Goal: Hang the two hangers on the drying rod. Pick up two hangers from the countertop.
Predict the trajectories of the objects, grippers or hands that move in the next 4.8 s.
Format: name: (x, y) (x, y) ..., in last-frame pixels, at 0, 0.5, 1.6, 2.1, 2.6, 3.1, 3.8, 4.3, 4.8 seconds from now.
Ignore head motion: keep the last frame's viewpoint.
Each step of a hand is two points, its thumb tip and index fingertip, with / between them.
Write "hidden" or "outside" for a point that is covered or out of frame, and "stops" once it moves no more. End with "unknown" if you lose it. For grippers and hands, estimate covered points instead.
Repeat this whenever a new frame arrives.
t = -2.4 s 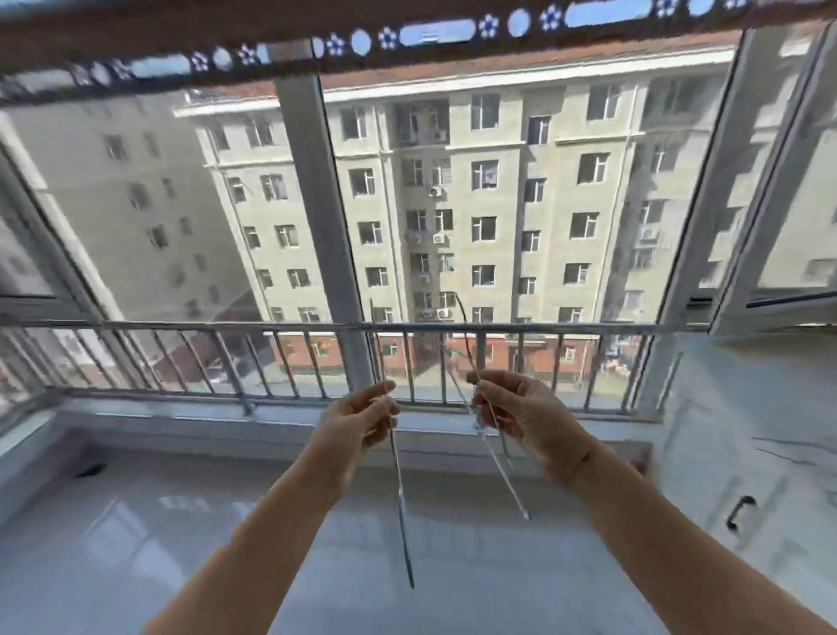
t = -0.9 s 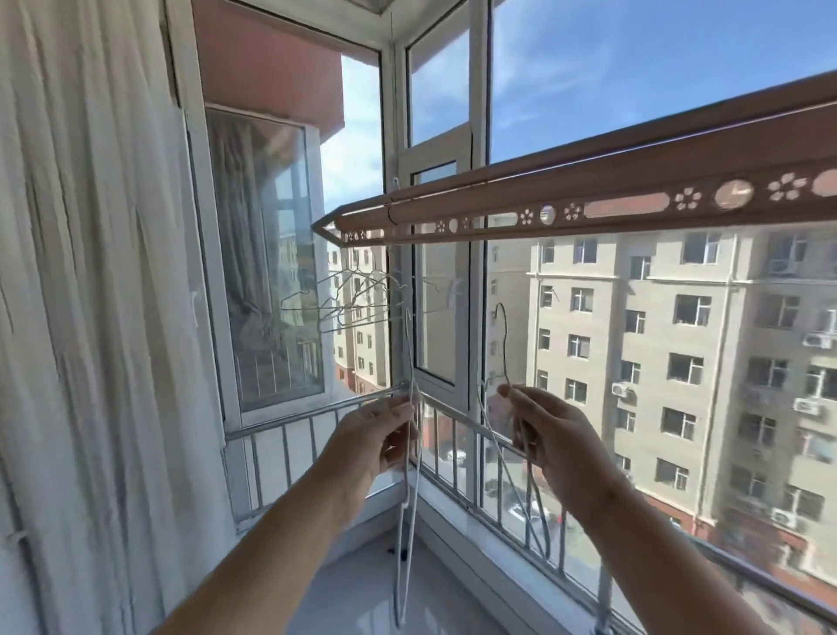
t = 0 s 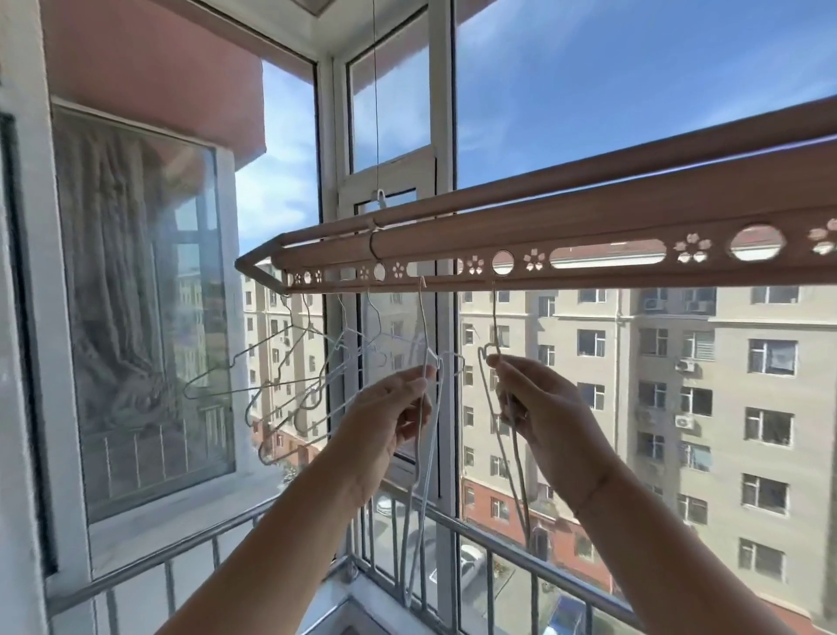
pale wire hanger: (425, 458) (420, 421) (413, 405) (414, 390) hidden hidden hidden hidden hidden
pale wire hanger: (507, 439) (494, 409) (477, 416) (477, 416) hidden hidden hidden hidden hidden
left hand: (421, 385)/(437, 374) (418, 360)/(433, 349) (382, 481)/(395, 482) outside unknown
right hand: (496, 366)/(484, 360) (493, 356)/(485, 350) (511, 489)/(521, 469) outside unknown

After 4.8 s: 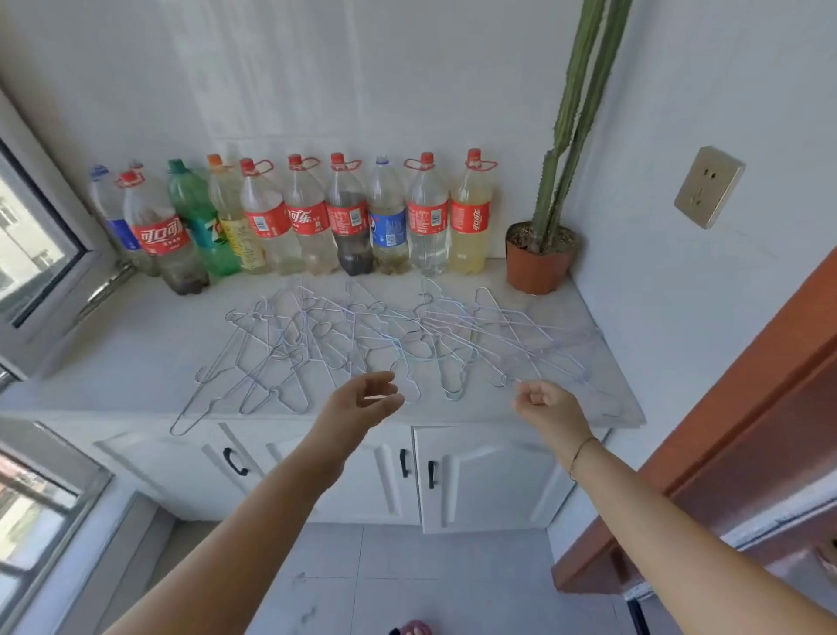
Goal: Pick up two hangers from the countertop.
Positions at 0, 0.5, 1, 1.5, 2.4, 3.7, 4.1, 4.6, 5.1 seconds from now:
pink wire hanger: hidden hidden (339, 310) (339, 310) (333, 313) (344, 308) (343, 293) (356, 284) (374, 283)
white wire hanger: hidden (477, 345) (477, 345) (473, 336) (470, 325) (483, 317) (481, 313) (484, 301) (497, 314)
left hand: (405, 401)/(398, 378) (404, 335)/(401, 325) (428, 335)/(425, 331) (400, 334)/(400, 333) (355, 326)/(356, 328) (346, 310)/(347, 309) (335, 294)/(338, 291) (349, 289)/(354, 284) (370, 293)/(374, 287)
right hand: (516, 400)/(515, 389) (484, 360)/(481, 356) (473, 367)/(474, 359) (473, 312)/(470, 311) (469, 305)/(466, 301) (478, 293)/(475, 290) (482, 288)/(479, 288) (484, 277)/(481, 275) (497, 291)/(494, 291)

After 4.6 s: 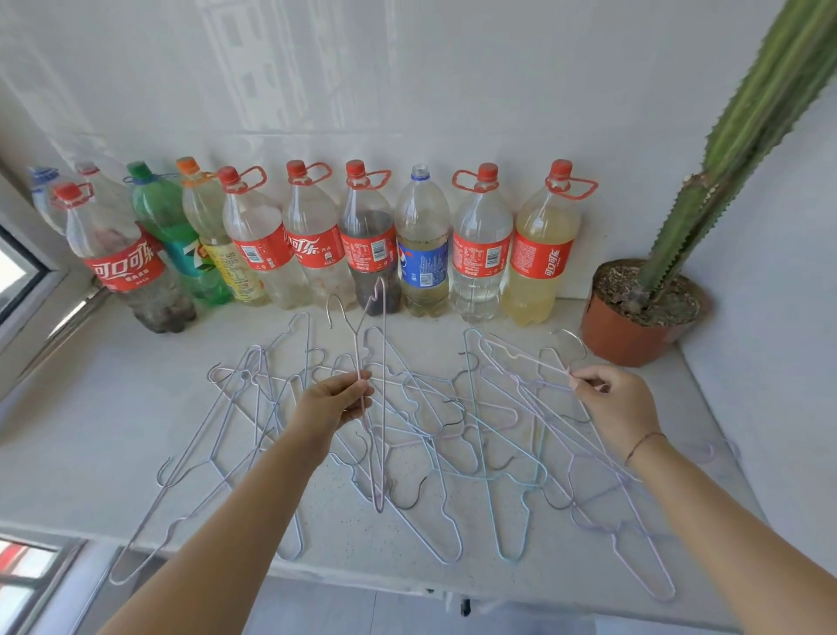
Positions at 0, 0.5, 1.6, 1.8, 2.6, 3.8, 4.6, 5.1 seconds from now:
pink wire hanger: (373, 397) (400, 406) (355, 356) (369, 364) (395, 366) (424, 394) (309, 473) outside
white wire hanger: (560, 393) (575, 408) (515, 309) (482, 309) (443, 298) (409, 314) (337, 358) (285, 580)
left hand: (363, 384)/(371, 374) (394, 397)/(400, 386) (335, 352)/(334, 364) (357, 351)/(345, 364) (401, 350)/(388, 348) (424, 363)/(420, 371) (292, 422)/(288, 432) outside
right hand: (572, 379)/(566, 376) (587, 395)/(582, 393) (530, 279)/(530, 283) (491, 285)/(487, 284) (441, 282)/(441, 282) (411, 285)/(402, 287) (329, 347)/(328, 348) (218, 572)/(191, 580)

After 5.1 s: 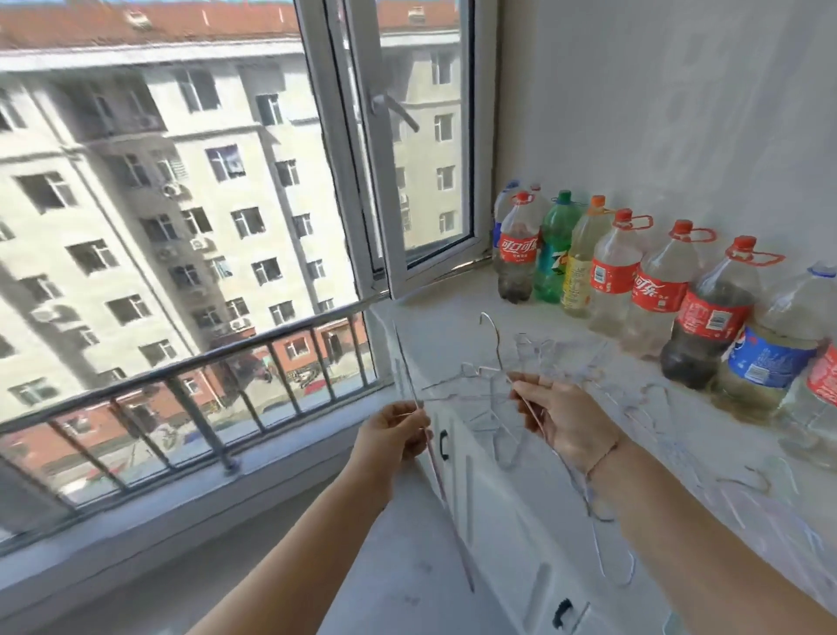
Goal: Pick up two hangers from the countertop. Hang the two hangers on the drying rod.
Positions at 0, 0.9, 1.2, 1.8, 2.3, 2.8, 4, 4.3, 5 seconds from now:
pink wire hanger: (432, 458) outside hidden hidden hidden hidden hidden hidden hidden
white wire hanger: (530, 426) outside hidden hidden hidden hidden hidden hidden hidden
right hand: (515, 385)/(506, 377) outside unknown

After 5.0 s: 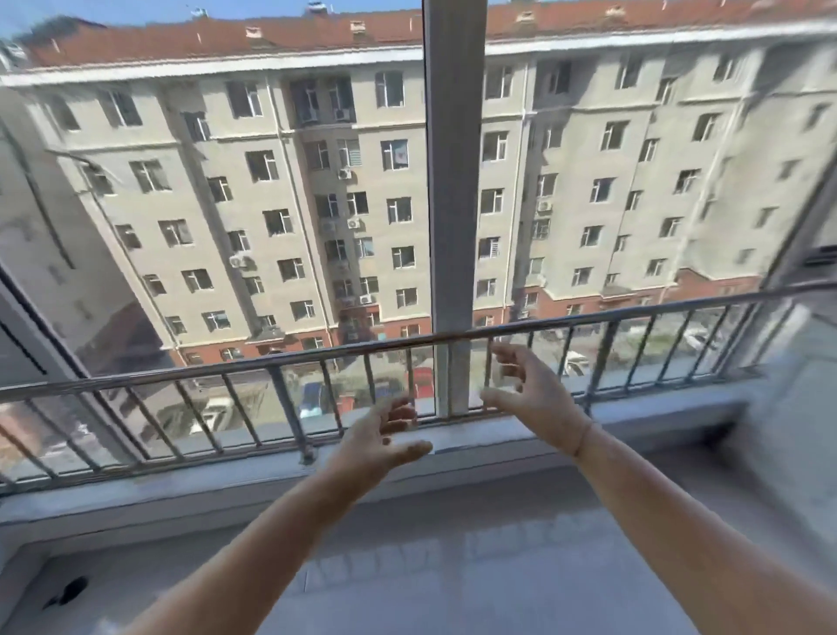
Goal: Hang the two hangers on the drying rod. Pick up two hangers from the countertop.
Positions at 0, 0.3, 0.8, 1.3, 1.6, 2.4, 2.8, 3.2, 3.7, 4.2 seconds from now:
left hand: (434, 443)/(415, 394) (656, 466)/(630, 411) outside outside outside outside outside outside outside outside
right hand: (477, 389)/(489, 346) (696, 418)/(714, 370) outside outside outside outside outside outside outside outside

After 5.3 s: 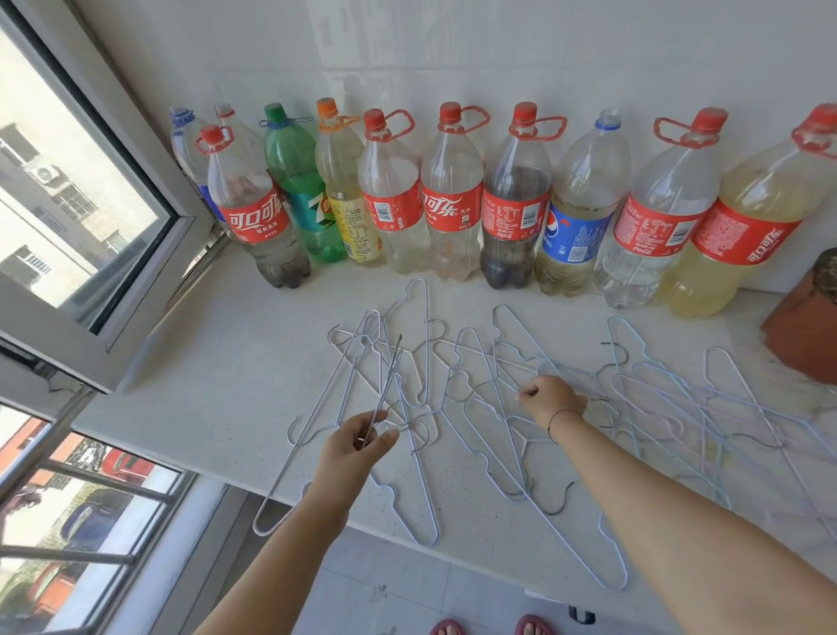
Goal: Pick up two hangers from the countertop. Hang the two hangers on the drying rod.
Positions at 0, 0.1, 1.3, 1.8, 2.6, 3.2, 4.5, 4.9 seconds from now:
pale lavender wire hanger: (333, 422) (335, 421) (336, 406) outside hidden hidden hidden hidden
light blue wire hanger: (539, 373) (541, 373) (429, 365) outside hidden hidden hidden hidden
left hand: (394, 427)/(390, 412) (395, 427)/(392, 412) (318, 410)/(334, 394) outside unknown
right hand: (522, 392)/(519, 398) (531, 389)/(526, 396) (441, 358)/(430, 361) outside unknown

